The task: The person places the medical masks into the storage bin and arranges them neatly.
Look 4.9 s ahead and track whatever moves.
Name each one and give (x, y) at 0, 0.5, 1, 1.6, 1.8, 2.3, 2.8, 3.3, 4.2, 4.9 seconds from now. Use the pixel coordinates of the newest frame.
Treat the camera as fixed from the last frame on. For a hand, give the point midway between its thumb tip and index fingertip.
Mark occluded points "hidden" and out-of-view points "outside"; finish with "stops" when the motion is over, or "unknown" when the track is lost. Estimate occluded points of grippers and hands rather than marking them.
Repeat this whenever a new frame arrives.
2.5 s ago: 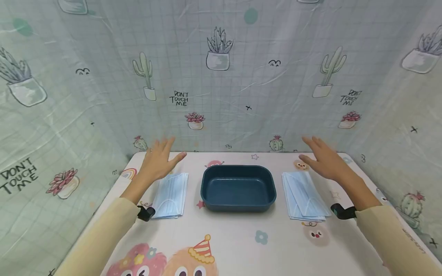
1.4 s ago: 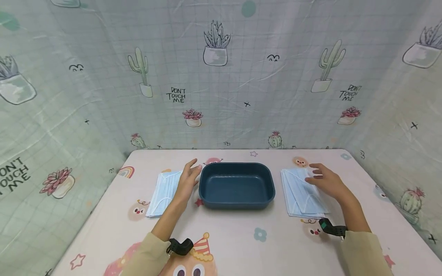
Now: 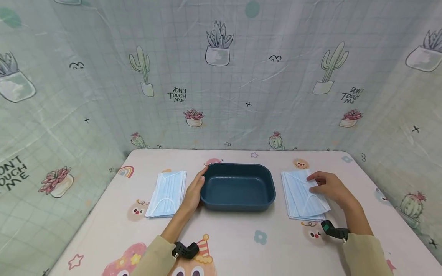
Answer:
light blue medical mask: (308, 193) (308, 187) (308, 177) (300, 171) (288, 165) (265, 159) (254, 161) (250, 162) (244, 180) (238, 179)
right hand: (308, 185) (308, 176) (308, 166) (299, 161) (288, 156) (265, 151) (254, 150) (250, 153) (244, 168) (243, 168)

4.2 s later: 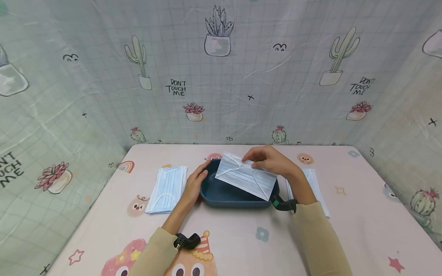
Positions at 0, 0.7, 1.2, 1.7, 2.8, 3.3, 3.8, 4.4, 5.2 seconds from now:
light blue medical mask: (246, 177) (240, 176) (241, 176) (239, 176) (238, 184) (237, 187) stops
right hand: (246, 164) (245, 164) (247, 165) (247, 167) (248, 172) (249, 175) (251, 175) (254, 176) (251, 176)

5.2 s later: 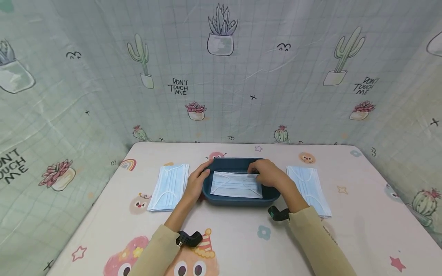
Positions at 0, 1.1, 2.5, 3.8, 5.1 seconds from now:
right hand: (253, 176) (295, 158) (316, 176) (310, 177) (312, 180)

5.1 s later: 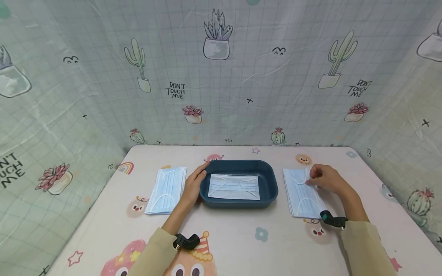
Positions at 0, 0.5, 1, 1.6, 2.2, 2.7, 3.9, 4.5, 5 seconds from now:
light blue medical mask: (303, 192) (302, 190) (304, 186) (305, 177) (304, 172) (302, 167) (297, 163) (281, 161) (264, 161)
right hand: (309, 181) (306, 180) (307, 177) (309, 169) (308, 163) (305, 157) (301, 154) (283, 152) (263, 152)

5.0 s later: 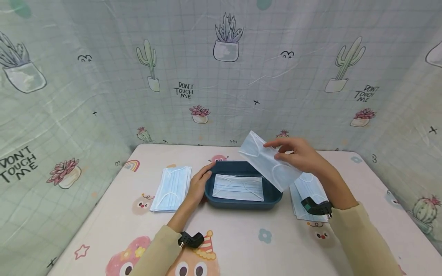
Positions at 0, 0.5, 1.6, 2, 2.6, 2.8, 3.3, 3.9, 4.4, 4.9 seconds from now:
light blue medical mask: (270, 161) (251, 172) (238, 185) (238, 188) stops
right hand: (269, 152) (251, 161) (235, 176) (235, 178) (236, 181) (237, 182) (239, 181) (241, 179) (240, 176) (256, 167)

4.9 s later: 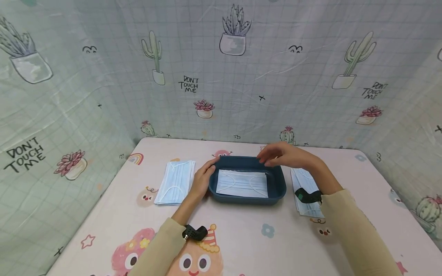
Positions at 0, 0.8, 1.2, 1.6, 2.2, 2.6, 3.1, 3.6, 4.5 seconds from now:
light blue medical mask: (307, 182) (307, 182) (307, 182) (307, 182) (307, 182) (307, 182) (330, 187) (330, 185) (326, 178)
right hand: (261, 161) (312, 166) (322, 170) (326, 174) (320, 177) (318, 175) (318, 179) (318, 175) (318, 174)

